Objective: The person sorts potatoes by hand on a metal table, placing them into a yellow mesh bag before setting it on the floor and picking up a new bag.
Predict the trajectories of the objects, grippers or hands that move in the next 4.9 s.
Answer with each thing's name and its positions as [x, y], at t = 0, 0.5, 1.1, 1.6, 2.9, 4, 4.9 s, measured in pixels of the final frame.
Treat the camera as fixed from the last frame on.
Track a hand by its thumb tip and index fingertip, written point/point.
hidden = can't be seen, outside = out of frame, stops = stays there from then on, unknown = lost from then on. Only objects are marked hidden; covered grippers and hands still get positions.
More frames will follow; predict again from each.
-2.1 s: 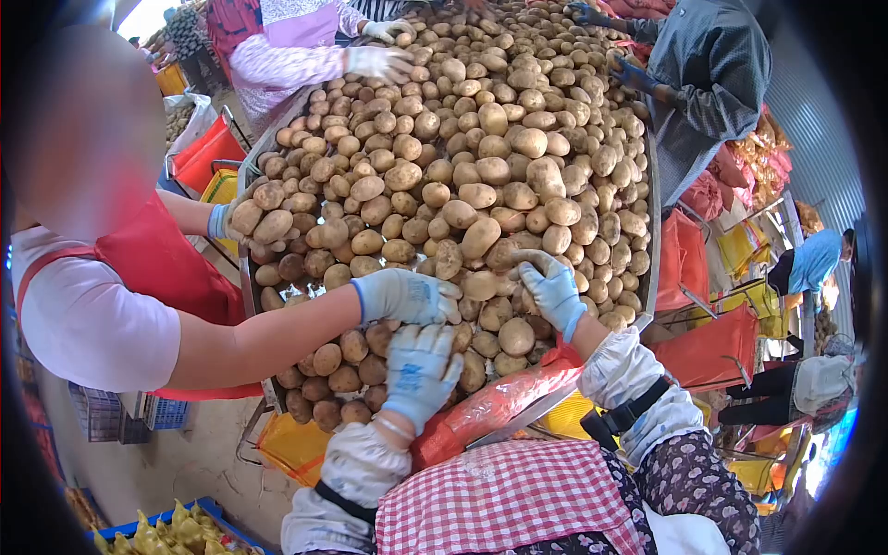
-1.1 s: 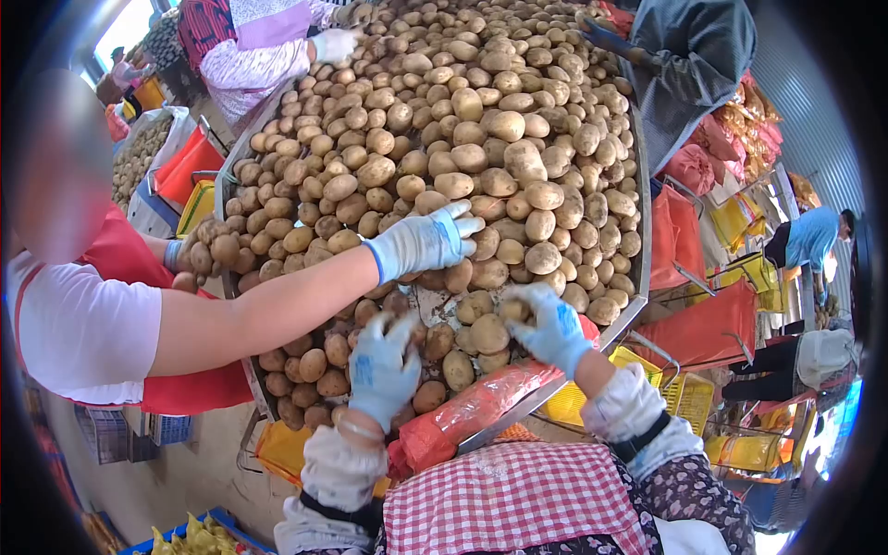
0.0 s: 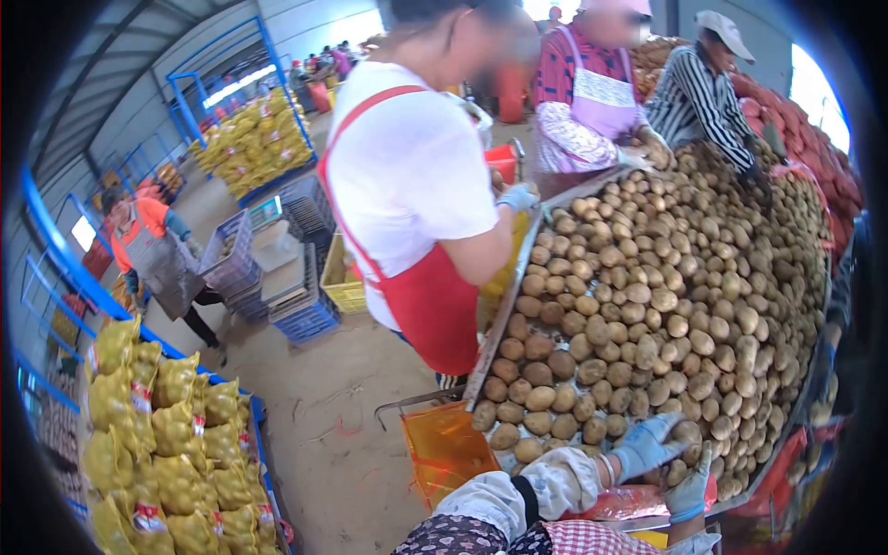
handful of potatoes: [685, 447] [675, 458] [676, 450] [668, 463] [733, 470] hidden [797, 482]
left hand: [684, 445]/[680, 416] [675, 466]/[696, 433] [607, 398]/[611, 392] [669, 443]/[676, 433] [737, 441]/[736, 447] [712, 465]/[721, 448] [646, 456]/[649, 424]
right hand: [709, 454]/[691, 440] [686, 435]/[660, 426] [702, 438]/[679, 422] [698, 449]/[675, 439] [758, 474]/[742, 453] unknown

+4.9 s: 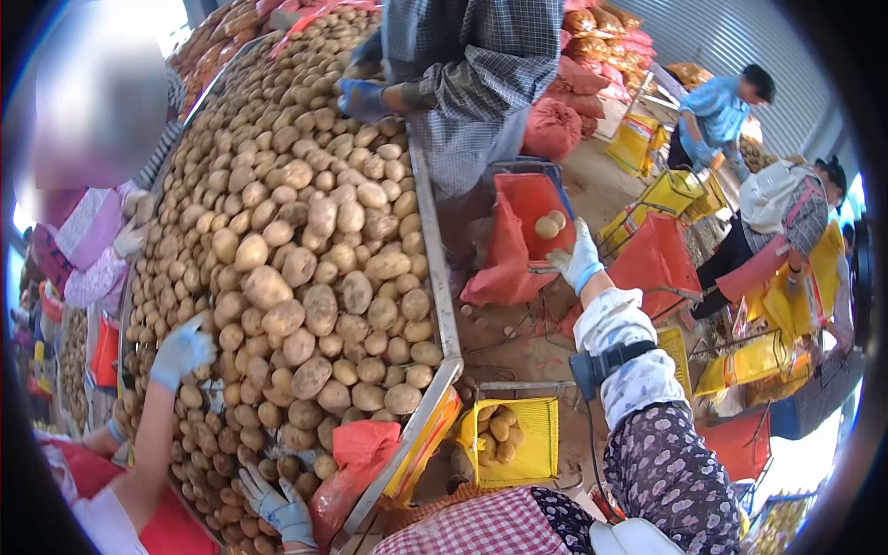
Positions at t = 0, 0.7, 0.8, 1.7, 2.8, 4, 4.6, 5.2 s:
handful of potatoes: hidden hidden hidden hidden hidden [265, 429] [289, 452] [288, 450]
left hand: [284, 479]/[252, 463] [262, 525]/[250, 507] [245, 529]/[226, 514] [224, 524]/[206, 507] [236, 493]/[220, 477] [243, 492]/[222, 470] [243, 409]/[229, 392] [231, 488]/[209, 466]
right hand: [571, 224]/[563, 234] [297, 482]/[289, 468] [287, 477]/[279, 458] [283, 496]/[265, 478] [239, 436]/[221, 415] [259, 441]/[263, 418] [283, 414]/[268, 442] [284, 460]/[282, 425]

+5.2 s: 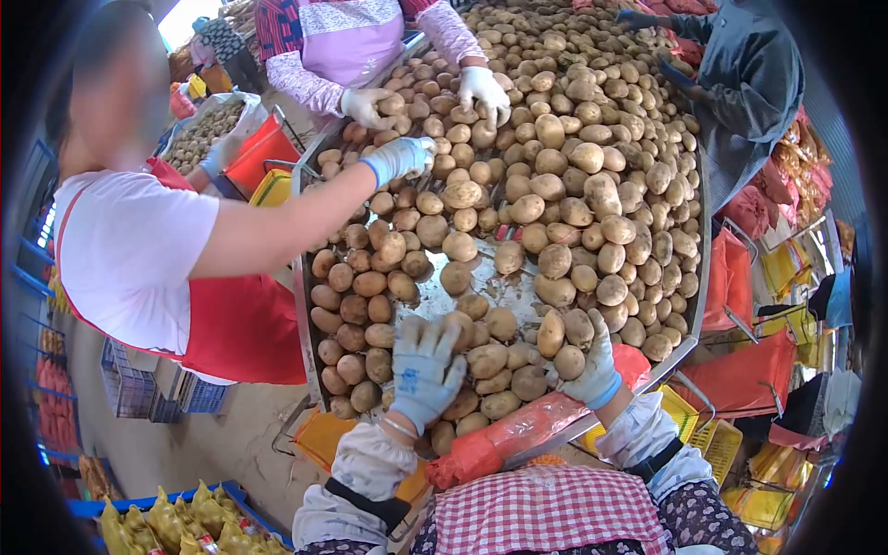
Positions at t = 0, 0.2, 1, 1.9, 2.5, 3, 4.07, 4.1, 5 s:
handful of potatoes: [566, 341] [565, 343] [590, 352] [672, 373] [716, 398] [720, 431] hidden hidden hidden
round potato: hidden hidden hidden [645, 369] [701, 382] [728, 361] hidden hidden hidden
left hand: [455, 353]/[445, 316] [400, 317]/[390, 295] [478, 304]/[487, 284] [653, 366]/[650, 341] [702, 397]/[705, 365] [736, 340]/[732, 349] [686, 373]/[672, 379] [676, 376]/[665, 382] [422, 384]/[399, 347]
right hand: [570, 348]/[563, 316] [590, 323]/[547, 322] [621, 326]/[576, 326] [701, 361]/[677, 352] [734, 378]/[713, 375] [733, 417]/[720, 408] [769, 355]/[762, 348] [770, 359]/[764, 352] [488, 384]/[487, 335]

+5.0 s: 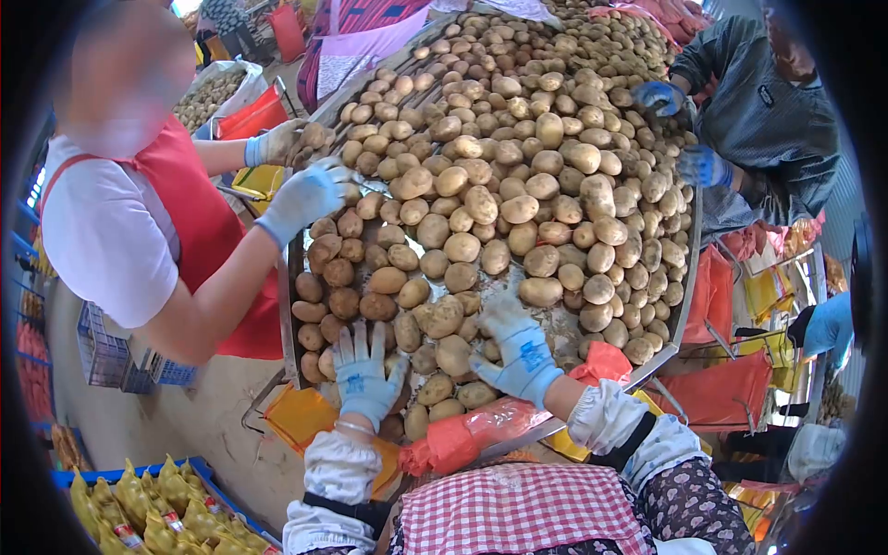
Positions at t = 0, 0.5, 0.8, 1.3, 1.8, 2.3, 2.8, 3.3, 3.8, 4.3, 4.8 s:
pair of large potatoes: hidden hidden hidden hidden hidden hidden hidden [548, 296] [687, 411] hidden hidden
left hand: [401, 366]/[381, 327] [337, 397]/[302, 371] [404, 404]/[375, 362] [411, 382]/[399, 349] [409, 400]/[395, 364] [410, 377]/[403, 347] [456, 342]/[453, 311] [451, 306]/[442, 266] [451, 286]/[438, 249] [502, 276]/[509, 240] [511, 272]/[523, 237]
right hand: [470, 370]/[474, 321] [477, 348]/[456, 312] [488, 391]/[484, 371] [438, 362]/[433, 332] [499, 327]/[456, 322] [534, 315]/[538, 311] [497, 260]/[495, 222] [570, 264]/[537, 262] [708, 385]/[680, 379] [664, 411]/[668, 410] [598, 335]/[603, 305]

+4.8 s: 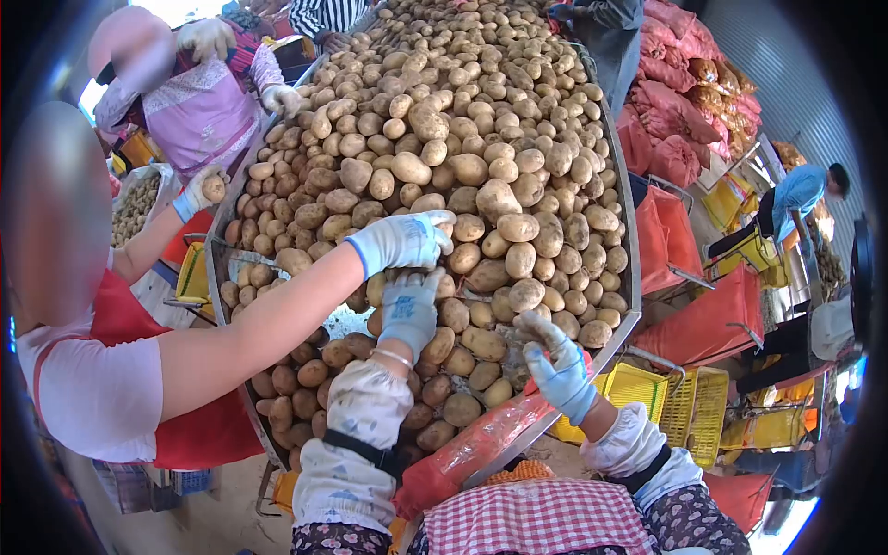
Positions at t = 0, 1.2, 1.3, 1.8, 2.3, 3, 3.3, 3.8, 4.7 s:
large oval potatoes: hidden [528, 343] [526, 343] [570, 343] [553, 372] [561, 372] [651, 400] hidden hidden
left hand: [432, 307]/[433, 268] [535, 370]/[505, 325] [535, 369]/[505, 324] [477, 261]/[457, 222] [439, 279]/[459, 271] [436, 346]/[412, 309] [429, 402]/[419, 373] [494, 296]/[479, 263] [414, 298]/[397, 281]
right hand: [529, 349]/[525, 316] [564, 314]/[527, 308] [558, 315]/[524, 309] [589, 308]/[554, 315] [554, 332]/[519, 336] [568, 397]/[569, 341] [660, 388]/[657, 367] [529, 285]/[531, 247] [646, 297]/[624, 309]

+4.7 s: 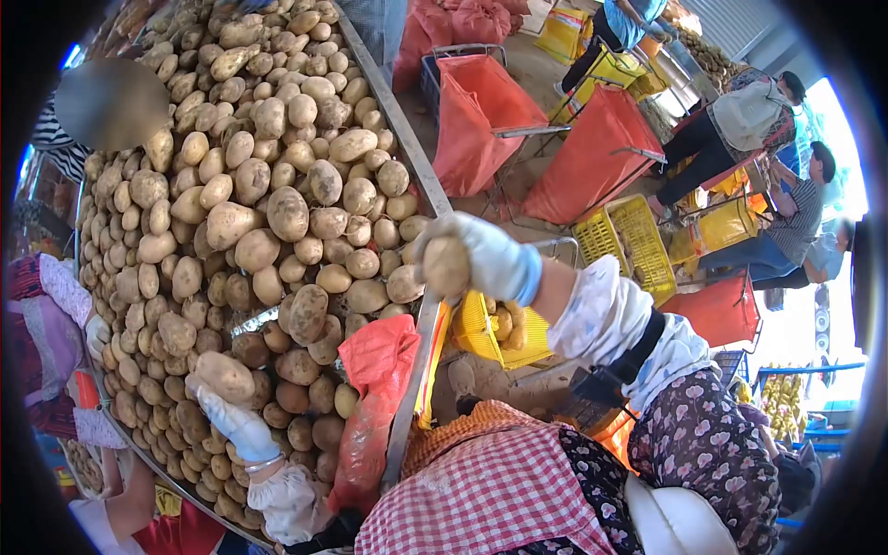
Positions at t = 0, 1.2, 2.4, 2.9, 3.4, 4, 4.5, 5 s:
yellow mesh bag: [506, 330] [506, 330] [514, 320] [501, 303] [504, 296] [505, 299] [496, 316] [492, 328]
large oblong potato: [225, 377] [456, 346] hidden hidden hidden hidden hidden hidden
left hand: [201, 385]/[193, 367] [406, 339]/[446, 307] [499, 335]/[479, 330] [467, 322]/[463, 339] [471, 318]/[466, 335] [474, 317]/[468, 330] [476, 356]/[475, 365] [457, 381]/[455, 374]
right hand: [427, 220]/[405, 251] [591, 303]/[580, 267] [592, 349]/[591, 329] [605, 371]/[603, 374] [543, 207]/[528, 235] [553, 227]/[547, 227] [534, 289]/[548, 260] [537, 294]/[534, 293]

